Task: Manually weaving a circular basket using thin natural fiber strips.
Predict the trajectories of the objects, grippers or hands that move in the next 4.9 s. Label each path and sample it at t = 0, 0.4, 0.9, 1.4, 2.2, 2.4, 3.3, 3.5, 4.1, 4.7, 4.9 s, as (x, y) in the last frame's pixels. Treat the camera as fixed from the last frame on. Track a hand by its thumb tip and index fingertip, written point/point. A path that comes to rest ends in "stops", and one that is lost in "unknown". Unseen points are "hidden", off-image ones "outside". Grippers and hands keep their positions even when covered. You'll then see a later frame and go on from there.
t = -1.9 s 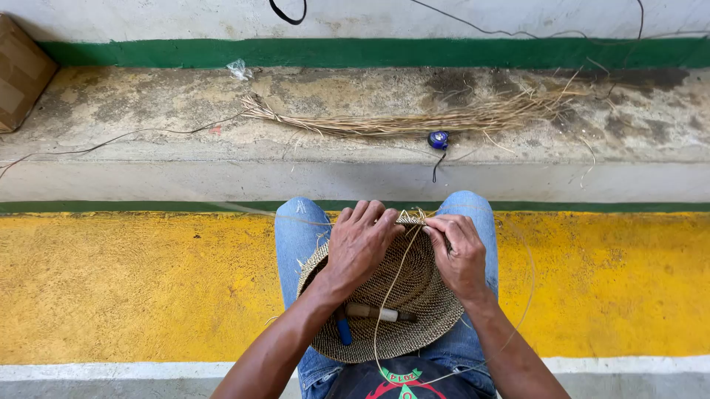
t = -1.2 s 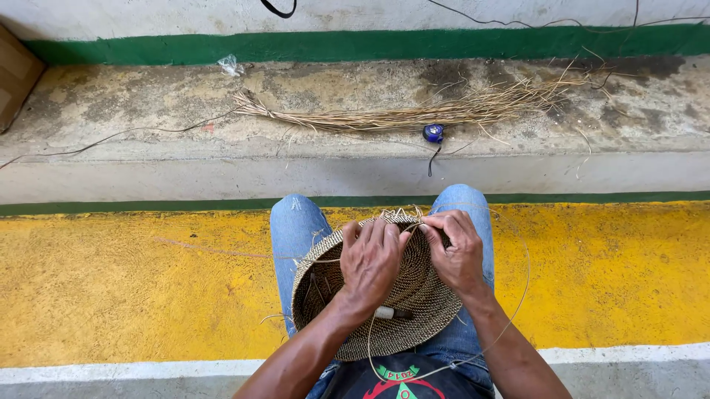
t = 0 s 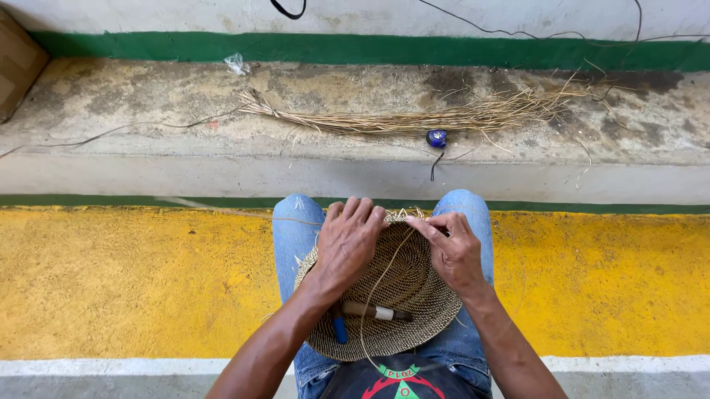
thin pale weaving strip: (368, 355) (371, 356) (370, 356) (374, 352) (368, 336) (370, 305) (433, 172) (432, 171) (397, 204) (381, 234) (404, 251)
long tan rim fiber strip: (250, 213) (299, 167) (283, 202) (269, 222) (271, 216) (270, 220) (267, 234) stops
left hand: (387, 225)/(380, 213) (398, 220)/(397, 203) (399, 220)/(396, 213) (395, 218)/(391, 210) (392, 216)/(389, 211) (391, 215)/(392, 210) (374, 219)/(397, 202) (373, 216)/(395, 202) (375, 216)/(396, 201) (372, 218)/(388, 205) (376, 214)/(381, 208)
right hand: (430, 234)/(410, 218) (425, 232)/(415, 223) (427, 225)/(437, 214) (424, 228)/(426, 212) (414, 228)/(423, 212) (407, 225)/(411, 214) (403, 224)/(404, 213) (394, 222)/(398, 211) (351, 314)/(340, 309) (381, 181)/(376, 177) (396, 194)/(394, 191)

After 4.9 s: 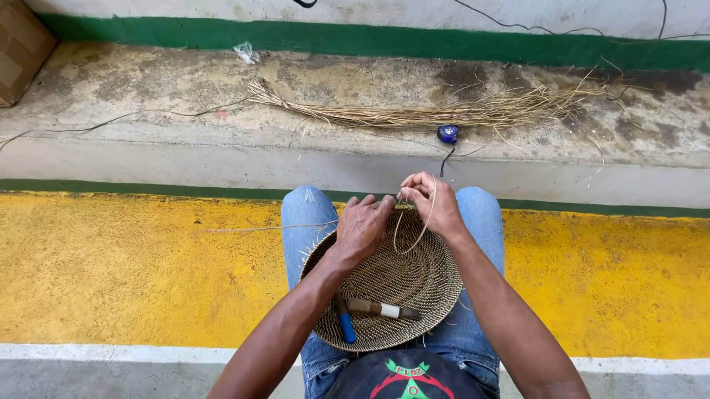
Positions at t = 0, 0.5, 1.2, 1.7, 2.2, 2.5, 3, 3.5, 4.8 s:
thin pale weaving strip: (410, 248) (404, 264) (424, 162) (393, 213) (406, 141) (407, 169) (402, 139) (402, 135) (380, 242)
long tan rim fiber strip: (272, 228) (271, 226) (268, 227) (264, 228) (271, 235) (264, 227) (261, 240) (260, 236) (256, 234)
left hand: (384, 211)/(389, 204) (383, 213)/(387, 207) (377, 215)/(382, 207) (377, 216)/(379, 207) (381, 215)/(384, 203) (375, 214)/(377, 210) (371, 214)/(379, 200) stops
right hand: (404, 192)/(402, 188) (404, 199)/(402, 198) (394, 235)/(388, 222) (377, 280)/(367, 252) (377, 295)/(360, 276) (405, 239)/(401, 224) (392, 203)/(394, 201) (398, 195)/(404, 191) (352, 380)/(343, 373)

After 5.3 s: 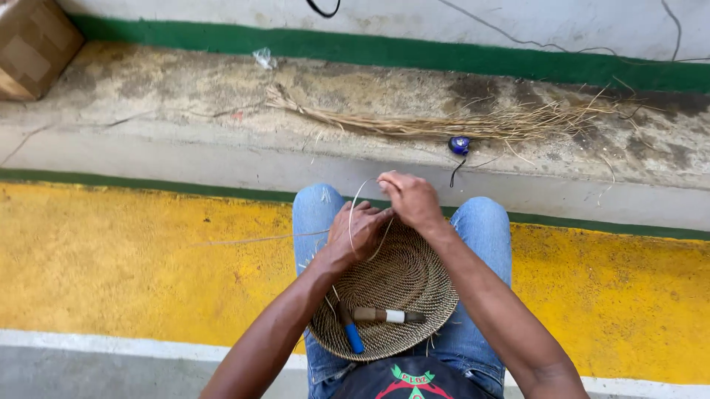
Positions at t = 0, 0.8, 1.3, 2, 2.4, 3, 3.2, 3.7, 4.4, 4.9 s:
thin pale weaving strip: (353, 211) (399, 248) (400, 248) (377, 241) (412, 182) (413, 192) (402, 191) (405, 181) (405, 179) (403, 239)
left hand: (377, 229)/(390, 208) (379, 218)/(385, 200) (381, 219)/(384, 210) (384, 219)/(385, 210) (385, 217)/(385, 211) (385, 214)/(384, 211) (386, 215)/(384, 213) (385, 217)/(385, 210) (391, 216)/(384, 213) (393, 214)/(390, 211)
right hand: (380, 189)/(378, 183) (398, 199)/(398, 195) (398, 202)/(397, 201) (394, 212)/(392, 187) (393, 244)/(390, 229) (390, 257)/(387, 237) (395, 243)/(392, 238) (382, 280)/(375, 265) (383, 278)/(383, 271) (443, 227)/(447, 209)

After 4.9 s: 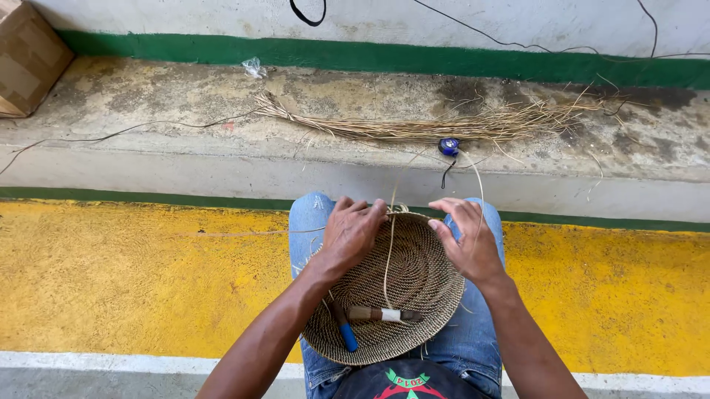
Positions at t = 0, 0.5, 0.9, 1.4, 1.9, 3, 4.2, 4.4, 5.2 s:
thin pale weaving strip: (392, 238) (401, 303) (399, 321) (406, 338) (401, 340) (416, 340) (413, 200) (410, 193) (436, 228)
long tan rim fiber strip: (261, 232) (250, 208) (256, 251) (252, 210) (252, 235) (254, 212) (271, 225) stops
left hand: (381, 214)/(378, 211) (396, 230)/(379, 207) (388, 253)/(381, 248) (411, 227)/(394, 217) (407, 230)/(389, 227) (396, 225)/(396, 214) (383, 218)/(385, 218) stops
right hand: (430, 224)/(433, 207) (429, 227)/(436, 220) (430, 229)/(438, 224) (431, 229)/(438, 223) (430, 228)/(436, 223) (427, 225)/(434, 220) (450, 208)/(448, 209) (459, 230)/(447, 233) (463, 241)/(469, 250)

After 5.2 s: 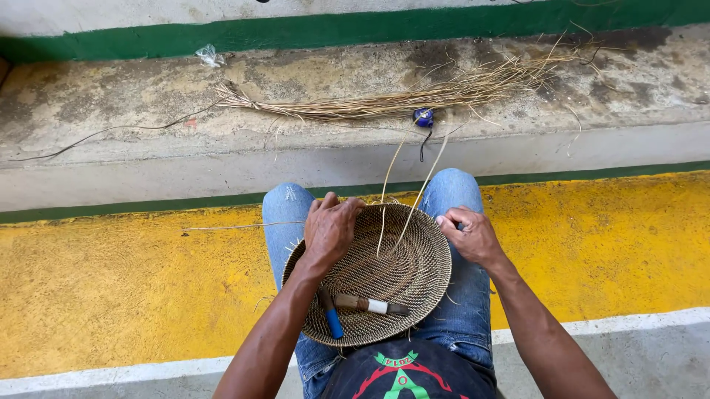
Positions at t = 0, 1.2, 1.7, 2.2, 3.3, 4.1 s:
round woven basket: (368, 275) (340, 231) (304, 179) (324, 177) (366, 209) (368, 208)
thin pale weaving strip: (413, 211) (372, 151) (330, 153) (381, 149) (408, 174) (411, 140)
long tan rim fiber strip: (246, 226) hidden (246, 52) (281, 48) (237, 51) hidden
left hand: (357, 209)/(361, 205) (244, 246)/(238, 223) (173, 139)/(212, 124) (228, 142)/(229, 121) (272, 186)/(287, 171) (281, 196)/(291, 179)
right hand: (442, 220)/(450, 227) (426, 230)/(426, 201) (376, 234)/(393, 195) (396, 233)/(408, 192) (431, 223)/(430, 195) (452, 209)/(445, 192)

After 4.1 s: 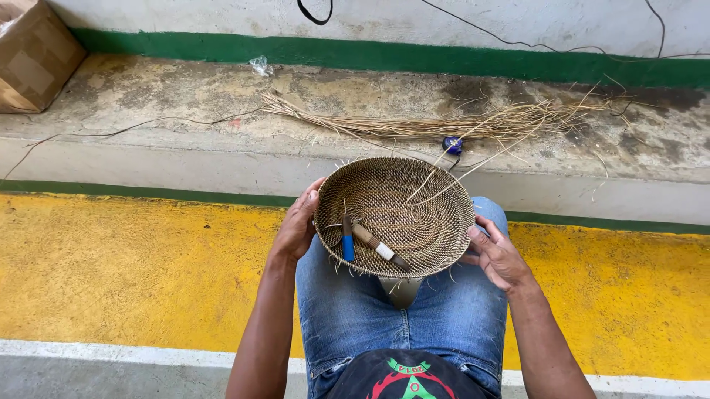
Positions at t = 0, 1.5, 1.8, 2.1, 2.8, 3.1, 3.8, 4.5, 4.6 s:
round woven basket: (394, 217) (396, 263) (396, 271) (389, 273) (388, 280) stops
thin pale weaving strip: (444, 158) (428, 246) (413, 277) (410, 326) (477, 178) (474, 164) (436, 194) (405, 249) (403, 260)
long tan rim fiber strip: hidden hidden (318, 180) (296, 177) (289, 187) (283, 189) stops
left hand: (315, 192)/(326, 179) (326, 251)/(321, 222) (358, 224)/(352, 209) (409, 225)/(417, 214) (401, 225)/(413, 214) (403, 220)/(412, 212) (404, 220)/(403, 216) stops
right hand: (474, 229)/(468, 214) (458, 228)/(463, 215) (455, 237)/(460, 227) (454, 240)/(462, 227) (437, 213)/(442, 211) (434, 214)/(443, 211) (417, 227)/(420, 220) (362, 350)/(358, 345) (353, 378)/(354, 371)

